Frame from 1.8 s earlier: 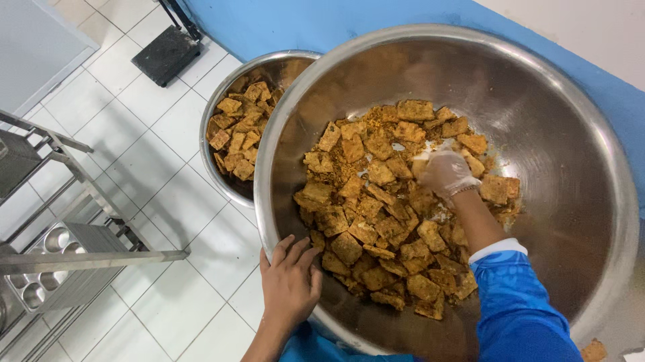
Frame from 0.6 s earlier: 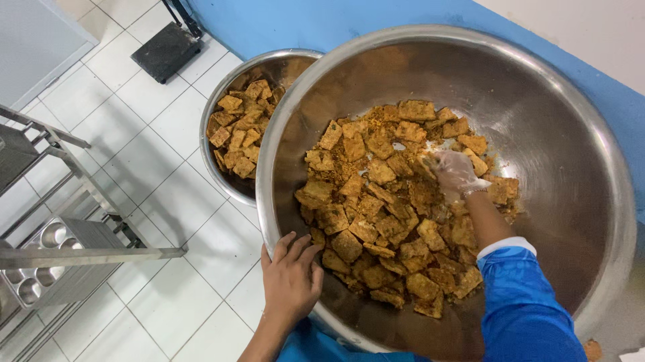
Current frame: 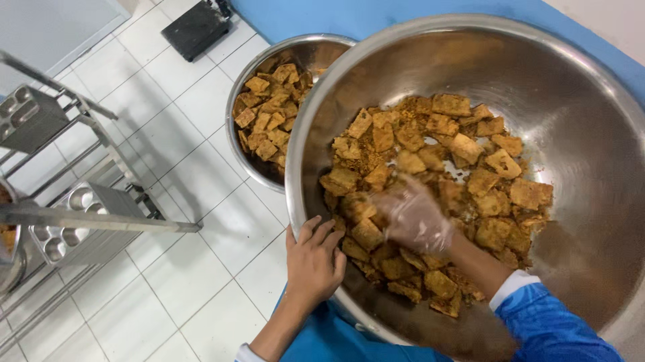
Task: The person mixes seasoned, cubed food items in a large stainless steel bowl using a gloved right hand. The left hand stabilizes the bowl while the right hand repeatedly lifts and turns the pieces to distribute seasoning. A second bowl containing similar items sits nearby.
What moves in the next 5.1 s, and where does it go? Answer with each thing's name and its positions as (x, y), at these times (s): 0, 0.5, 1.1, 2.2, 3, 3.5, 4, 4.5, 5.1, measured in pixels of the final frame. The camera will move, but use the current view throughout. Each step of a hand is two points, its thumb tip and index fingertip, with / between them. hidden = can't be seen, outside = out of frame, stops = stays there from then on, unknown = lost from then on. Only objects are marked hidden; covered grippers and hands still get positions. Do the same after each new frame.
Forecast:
pile of seasoned fried food squares: (433, 196) (439, 195) (441, 192) (439, 199) (440, 190) (440, 189) (437, 201) (437, 201) (447, 197)
right hand: (388, 209)/(380, 192) (338, 203)/(332, 180) (393, 223)/(383, 211) (289, 89)/(293, 95) (406, 249)/(409, 247) (388, 249)/(388, 243) (365, 131)/(352, 141) (348, 162)/(353, 171) (393, 202)/(389, 189)

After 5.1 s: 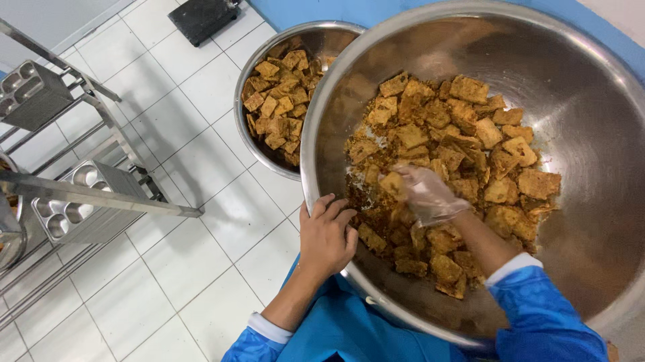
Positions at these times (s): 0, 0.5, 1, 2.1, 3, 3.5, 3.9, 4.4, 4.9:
pile of seasoned fried food squares: (451, 179) (448, 177) (432, 178) (439, 173) (443, 172) (439, 170) (439, 172) (446, 173) (431, 172)
right hand: (398, 184)/(393, 173) (368, 239)/(369, 226) (365, 204)/(366, 206) (441, 244)/(437, 235) (440, 229)/(433, 226) (473, 254)/(466, 244) (457, 279)/(462, 274) (329, 30)/(317, 38) (488, 154)/(484, 141)

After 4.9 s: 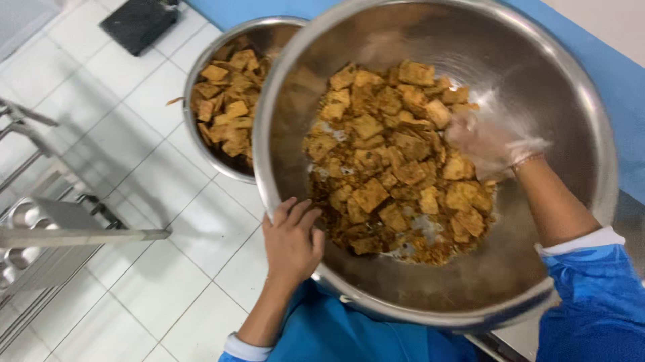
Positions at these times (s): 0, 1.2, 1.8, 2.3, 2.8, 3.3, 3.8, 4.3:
right hand: (449, 137)/(444, 125) (465, 184)/(457, 181) (285, 86)/(278, 83) (375, 143)/(388, 152) (442, 171)/(440, 166) (454, 176)/(458, 172) (456, 194)/(451, 178) (488, 176)/(488, 178)

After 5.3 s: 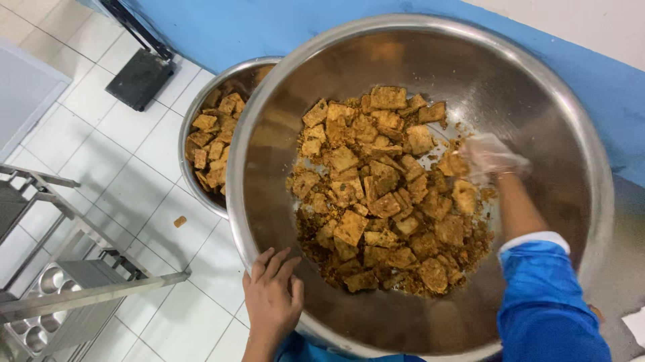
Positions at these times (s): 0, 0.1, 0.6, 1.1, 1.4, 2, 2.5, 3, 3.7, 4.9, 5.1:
right hand: (461, 156)/(468, 160) (441, 156)/(449, 159) (451, 146)/(454, 146) (359, 163)/(381, 166) (410, 174)/(426, 178) (351, 194)/(378, 179) (339, 192)/(362, 173) (327, 218)/(353, 195) (391, 225)/(399, 208) (388, 225)/(399, 211) (394, 243)/(408, 228)

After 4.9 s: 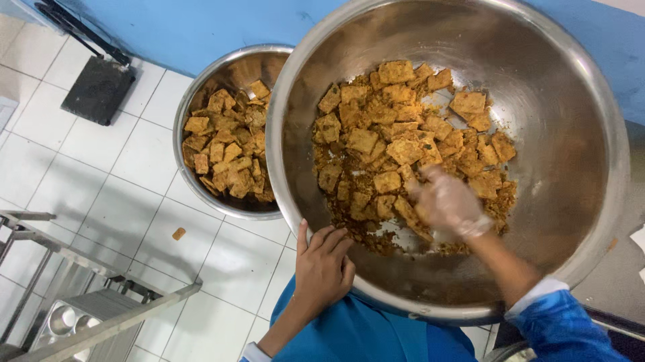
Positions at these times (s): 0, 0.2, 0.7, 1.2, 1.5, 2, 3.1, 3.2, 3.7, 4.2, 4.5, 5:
pile of seasoned fried food squares: (411, 153) (411, 155) (410, 154) (408, 155) (410, 153) (407, 156) (373, 165) (373, 165) (406, 156) (416, 157) (418, 157) (425, 148)
left hand: (346, 258)/(349, 240) (347, 256)/(350, 240) (346, 257)/(349, 240) (343, 258)/(347, 240) (343, 258)/(347, 239) (345, 259)/(348, 240) (348, 259)/(350, 246) (347, 255)/(348, 240) (333, 239)/(327, 215) (333, 245)/(326, 218) (330, 245)/(328, 220) (327, 240)/(326, 214)
right hand: (421, 192)/(426, 176) (427, 208)/(436, 191) (427, 228)/(418, 210) (421, 193)/(428, 188) (414, 204)/(401, 190) (373, 213)/(387, 206) (363, 95)/(363, 94) (436, 126)/(436, 115) (453, 187)/(448, 173) (389, 172)/(393, 156) (355, 127)/(349, 109) (327, 160)/(340, 146)

